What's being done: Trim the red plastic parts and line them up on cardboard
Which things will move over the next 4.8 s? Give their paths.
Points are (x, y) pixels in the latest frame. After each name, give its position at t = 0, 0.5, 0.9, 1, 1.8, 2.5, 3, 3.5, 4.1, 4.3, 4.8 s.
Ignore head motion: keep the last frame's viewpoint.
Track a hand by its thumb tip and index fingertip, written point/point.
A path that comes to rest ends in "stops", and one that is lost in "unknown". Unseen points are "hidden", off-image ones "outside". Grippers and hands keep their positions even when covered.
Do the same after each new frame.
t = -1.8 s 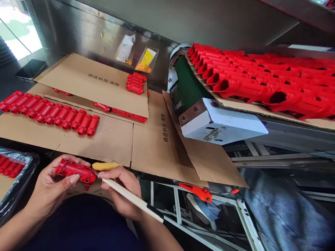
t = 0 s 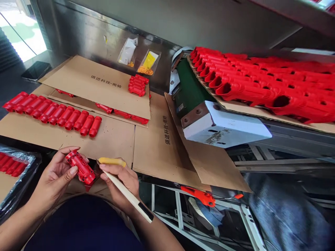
cream-handled trimming knife: (126, 193) (121, 197) (123, 199) (123, 199) (129, 198) (126, 203) (130, 199) (159, 179) (163, 170) (163, 172) (170, 174)
red plastic tube part: (81, 167) (86, 174) (87, 175) (87, 175) (86, 172) (87, 177) (88, 177) (86, 171) (110, 129) (108, 129) (102, 129)
red plastic tube part: (137, 91) (137, 91) (137, 91) (137, 91) (137, 91) (137, 91) (137, 91) (137, 91) (137, 91) (137, 91) (139, 84)
left hand: (78, 164)/(78, 148) (88, 172)/(84, 162) (89, 173)/(85, 162) (90, 173)/(85, 163) (86, 172)/(81, 160) (88, 177)/(86, 164) (87, 177)/(81, 164) (79, 165)/(81, 153) (109, 130)/(106, 123) (112, 124)/(107, 116) (147, 94)/(146, 88)
right hand: (101, 174)/(98, 168) (95, 178)/(91, 171) (97, 180)/(92, 173) (97, 179)/(92, 173) (103, 177)/(98, 174) (97, 182)/(94, 176) (102, 179)/(99, 174) (147, 187)/(134, 186) (143, 153)/(139, 152) (145, 155)/(141, 153) (154, 156)/(145, 158)

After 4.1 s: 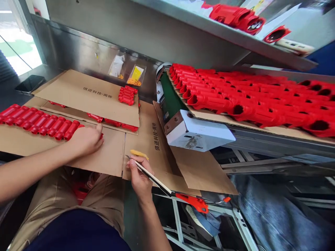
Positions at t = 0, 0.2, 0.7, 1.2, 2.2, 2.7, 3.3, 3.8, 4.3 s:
cream-handled trimming knife: (150, 176) (151, 178) (156, 179) (139, 176) (107, 236) (113, 226) (112, 223) (113, 218) (129, 189)
red plastic tube part: (100, 137) (98, 137) (92, 137) stops
red plastic tube part: (126, 100) (126, 100) (127, 94) (98, 172) (76, 178) (74, 177) (75, 177) stops
left hand: (99, 139)/(97, 131) (102, 132)/(98, 124) (135, 104)/(134, 99) (95, 177)/(100, 170) (79, 167)/(74, 165) (72, 171)/(74, 160) (74, 169)/(75, 160) (75, 169)/(77, 161) (76, 171)/(74, 164)
right hand: (131, 160)/(128, 159) (133, 161)/(130, 160) (141, 162)/(133, 165) (111, 174)/(110, 179) (83, 197)/(81, 196) (85, 208)/(80, 198) (83, 205)/(77, 198) (84, 204)/(80, 196) (105, 175)/(103, 170)

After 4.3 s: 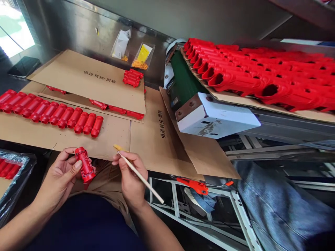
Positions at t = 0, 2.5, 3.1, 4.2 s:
cream-handled trimming knife: (140, 177) (136, 197) (121, 200) (125, 194)
red plastic tube part: (85, 165) hidden (76, 165) (77, 165)
right hand: (115, 163)/(112, 159) (106, 176)/(103, 168) (97, 183)/(92, 172) (99, 183)/(96, 174)

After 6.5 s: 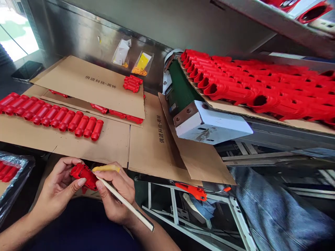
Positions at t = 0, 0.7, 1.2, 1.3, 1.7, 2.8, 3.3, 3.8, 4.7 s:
cream-handled trimming knife: (124, 202) (130, 188) (129, 186) (127, 184) (128, 187) (160, 170) (161, 174) (169, 163) (130, 192)
red plastic tube part: (84, 176) (86, 184) (87, 183) (87, 182) (87, 180) (108, 133) (104, 131) stops
red plastic tube part: (131, 88) (131, 88) (131, 88) (131, 88) (131, 88) (131, 88) (138, 84) (127, 105) (92, 173)
left hand: (84, 175)/(80, 163) (85, 180)/(86, 167) (86, 183)/(87, 166) (87, 184)/(88, 168) (87, 180)/(85, 164) (112, 136)/(108, 131) (138, 90)/(137, 85) unknown
right hand: (98, 183)/(94, 176) (101, 177)/(97, 176) (99, 174)/(93, 172) (95, 173)/(91, 174) (100, 176)/(100, 182) (126, 158)/(121, 160) (138, 159)/(132, 165) (139, 151)/(136, 151) (104, 176)/(104, 185)

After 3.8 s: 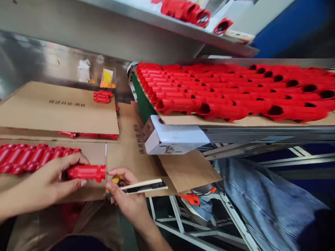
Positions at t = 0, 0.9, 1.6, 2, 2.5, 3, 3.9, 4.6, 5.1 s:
cream-handled trimming knife: (140, 188) (103, 239) outside outside outside outside outside outside (90, 219)
red plastic tube part: (94, 126) (51, 229) (39, 231) (31, 237) (29, 237) (34, 236) (33, 241) (33, 244) (46, 236)
right hand: (106, 182)/(107, 179) (69, 226)/(73, 237) outside outside outside outside outside outside (75, 227)/(70, 222)

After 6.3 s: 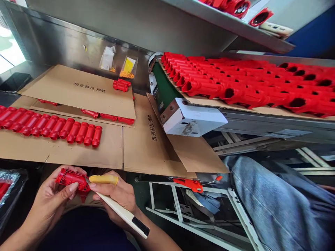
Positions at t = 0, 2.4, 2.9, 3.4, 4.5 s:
cream-handled trimming knife: (121, 212) hidden hidden (163, 250) (120, 205)
red plastic tube part: (74, 181) hidden hidden (96, 201) (81, 174)

